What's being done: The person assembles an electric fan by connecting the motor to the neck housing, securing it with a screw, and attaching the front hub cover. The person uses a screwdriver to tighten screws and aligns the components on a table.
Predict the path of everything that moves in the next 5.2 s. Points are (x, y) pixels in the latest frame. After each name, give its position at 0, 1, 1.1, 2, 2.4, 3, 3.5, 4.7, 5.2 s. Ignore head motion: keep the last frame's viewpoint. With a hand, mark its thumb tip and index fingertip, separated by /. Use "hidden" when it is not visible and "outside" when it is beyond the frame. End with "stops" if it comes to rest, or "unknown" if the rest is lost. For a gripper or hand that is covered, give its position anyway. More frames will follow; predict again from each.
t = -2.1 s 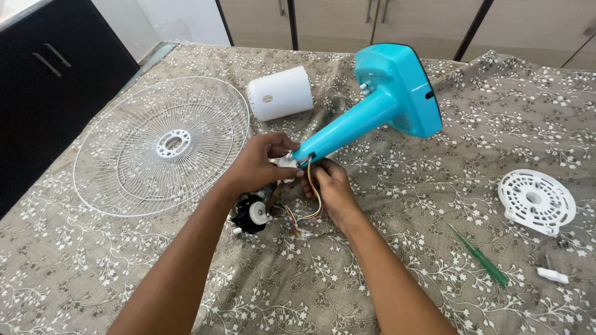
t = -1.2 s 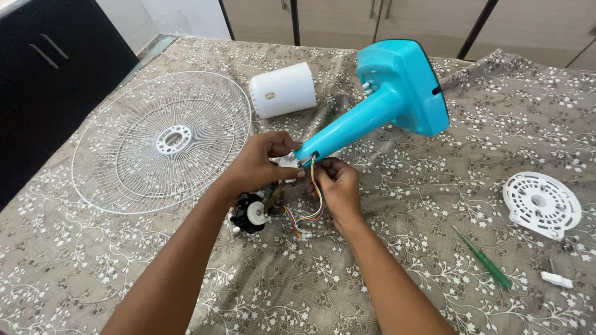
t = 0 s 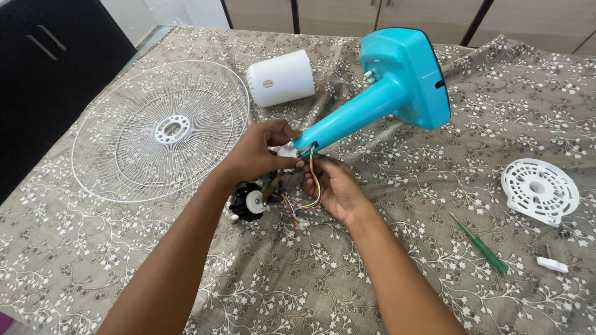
turquoise fan stand with base: (389, 93) (405, 134) (408, 138) (402, 145) (404, 145) (405, 132) (406, 129) stops
metal fan motor with wires: (250, 199) (260, 217) (261, 218) stops
green screwdriver: (481, 246) (481, 246) (481, 246) (475, 248) (380, 198) (295, 133) (290, 132) stops
left hand: (298, 165)/(294, 141) (311, 182)/(315, 140) (312, 182)/(314, 140) (314, 184)/(309, 142) (315, 180)/(308, 140) (311, 179)/(298, 122) stops
right hand: (315, 157)/(307, 161) (345, 158)/(338, 149) (343, 159)/(336, 150) (480, 258)/(488, 246) (397, 202)/(404, 186) (304, 126)/(307, 116) (295, 128)/(300, 116) (297, 124)/(301, 114) (295, 122)/(303, 115)

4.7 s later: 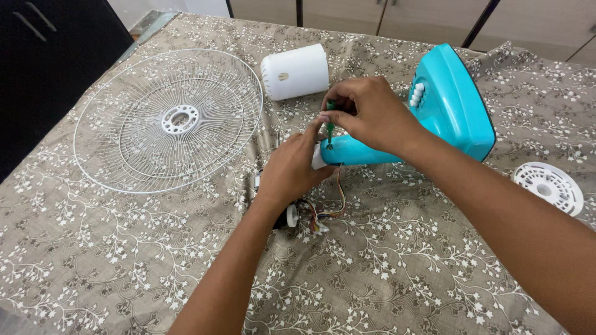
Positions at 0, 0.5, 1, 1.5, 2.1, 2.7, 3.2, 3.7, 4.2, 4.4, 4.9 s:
turquoise fan stand with base: (436, 127) (436, 126) (437, 126) (442, 117) (444, 132) (475, 114) stops
metal fan motor with wires: (283, 216) (284, 216) (284, 216) (285, 215) (285, 212) (290, 202) stops
green screwdriver: (331, 123) (331, 122) (331, 122) (328, 140) (332, 138) (338, 126) (337, 135) (335, 137) stops
left hand: (333, 173)/(321, 115) (334, 174)/(321, 112) (332, 173)/(321, 119) (333, 170)/(319, 127) (343, 156)/(326, 121) (338, 128)/(332, 115) (340, 127)/(343, 119) (339, 129)/(341, 115) (344, 130)/(338, 110) (340, 127)/(340, 116) (340, 129)/(337, 116)
right hand: (324, 117)/(328, 107) (323, 116)/(330, 109) (323, 117)/(329, 103) (317, 123)/(336, 112) (318, 111)/(334, 117) (333, 115)/(344, 104) (342, 107)/(341, 106) (330, 119)/(357, 109) (329, 116)/(349, 108) (338, 115)/(362, 106) (323, 117)/(348, 110)

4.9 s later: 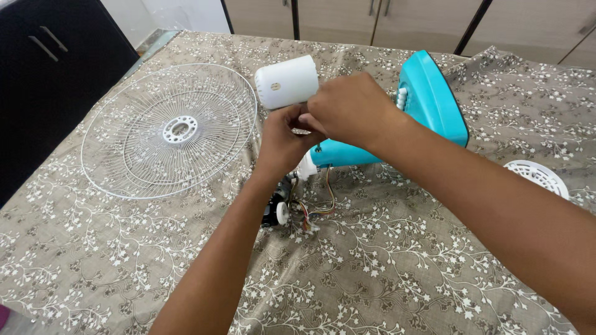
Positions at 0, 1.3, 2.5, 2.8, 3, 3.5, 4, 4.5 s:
green screwdriver: (319, 142) (317, 137) (321, 126) (320, 140) (318, 141) (315, 130) (318, 140) (319, 141)
left hand: (325, 133)/(322, 121) (317, 131)/(311, 123) (323, 131)/(317, 124) (321, 132)/(317, 123) (317, 132)/(315, 125) (315, 132)/(312, 125) (319, 139)/(312, 130) (317, 135)/(318, 126)
right hand: (307, 122)/(331, 115) (318, 121)/(314, 115) (313, 117)/(336, 112) (307, 116)/(331, 114) (320, 121)/(331, 115) (318, 116)/(319, 107) (308, 122)/(328, 118) (306, 117)/(329, 126)

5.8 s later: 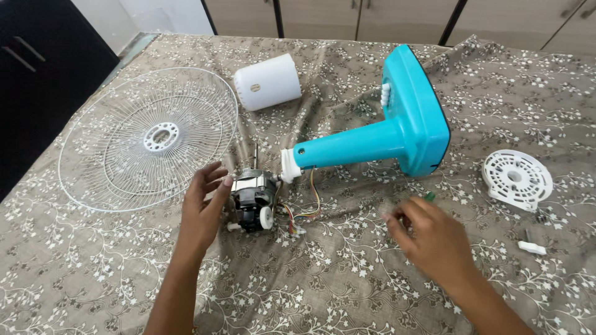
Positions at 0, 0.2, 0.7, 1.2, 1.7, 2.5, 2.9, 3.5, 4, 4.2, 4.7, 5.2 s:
turquoise fan stand with base: (396, 138) (396, 138) (396, 138) (396, 138) (388, 136) (422, 146) (440, 154) (447, 175) stops
metal fan motor with wires: (252, 195) (252, 195) (244, 193) (259, 184) (256, 188) (261, 167) (269, 159) (267, 165) (257, 167) (255, 166) (252, 172) (251, 175)
green screwdriver: (426, 200) (416, 208) stops
round white slotted motor cover: (517, 178) (517, 178) (517, 178) (517, 178) (510, 170) (402, 220) (340, 218) (328, 208) (280, 122) (270, 125) (268, 151) (267, 152)
left hand: (227, 180)/(219, 165) (227, 185)/(222, 171) (231, 195)/(228, 179) (240, 194)/(229, 171) (262, 200)/(229, 170) (273, 188)/(235, 164) (282, 179)/(250, 157) (287, 195)/(242, 135) (287, 189)/(235, 129) (286, 191)/(234, 129) (287, 193)/(235, 129) (287, 192)/(229, 129)
right hand: (387, 217)/(401, 215) (346, 220)/(359, 218) (363, 231)/(372, 226) (569, 223)/(577, 224) (481, 202)/(519, 160) (419, 220)/(423, 203) (348, 229)/(360, 204) (342, 229)/(349, 204) (289, 123)/(297, 108) (277, 128)/(284, 111) (270, 155)/(278, 125) (275, 163)/(284, 137)

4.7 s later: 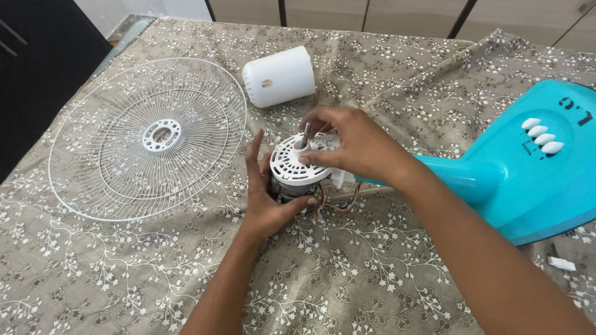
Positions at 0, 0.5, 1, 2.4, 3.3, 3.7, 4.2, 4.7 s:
turquoise fan stand with base: (492, 181) (494, 181) (492, 179) (500, 184) (482, 180) (483, 180) (485, 181) (498, 195)
metal fan motor with wires: (295, 186) (295, 189) (296, 187) (304, 176) (295, 160) (294, 162) (295, 162) (302, 171)
round white slotted motor cover: (301, 157) (300, 159) (299, 157) (302, 176) (299, 164) (299, 164) (297, 166) (296, 172)
small metal screw: hidden hidden hidden hidden hidden hidden outside (310, 180)
left hand: (318, 202)/(260, 131) (317, 199)/(254, 131) (322, 202)/(262, 130) (320, 206)/(281, 152) (320, 199)/(265, 131) (321, 200)/(264, 132) (320, 203)/(264, 131) (321, 207)/(274, 133)
right hand: (301, 161)/(306, 127) (304, 169)/(311, 140) (311, 180)/(298, 136) (315, 223)/(299, 136) (582, 250)/(586, 230) (583, 243)/(585, 225) outside (315, 202)/(319, 189)

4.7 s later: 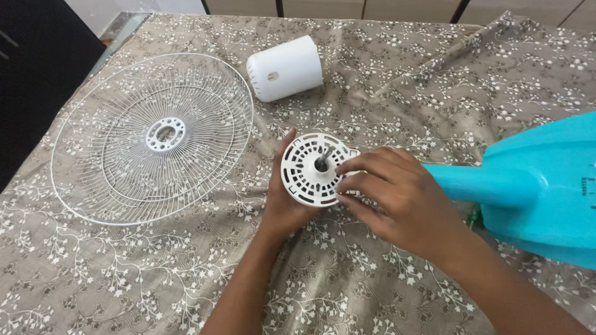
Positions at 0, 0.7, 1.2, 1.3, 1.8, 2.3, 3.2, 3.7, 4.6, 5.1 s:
turquoise fan stand with base: (523, 188) (476, 146) (468, 144) (469, 143) (463, 136) (427, 163) (429, 169) (427, 173) (430, 183) (412, 186)
small metal screw: (337, 179) (289, 128) (294, 150) (292, 145) (297, 160) (305, 162) (304, 168) hidden hidden hidden
left hand: (341, 204)/(290, 129) (332, 222)/(290, 134) (331, 218)/(295, 138) (332, 221)/(293, 138) (336, 222)/(287, 140) (339, 215)/(295, 138) (339, 216)/(294, 141) (339, 207)/(277, 139) (338, 204)/(289, 141) (338, 203)/(292, 145)
right hand: (342, 201)/(347, 188) (299, 132)/(293, 123) (305, 153)/(295, 145) (305, 153)/(295, 144) (309, 165)/(299, 154) (311, 163)/(305, 156) (312, 168)/(298, 158) (309, 162)/(309, 159) (302, 154)/(296, 150) (299, 161)/(286, 149)

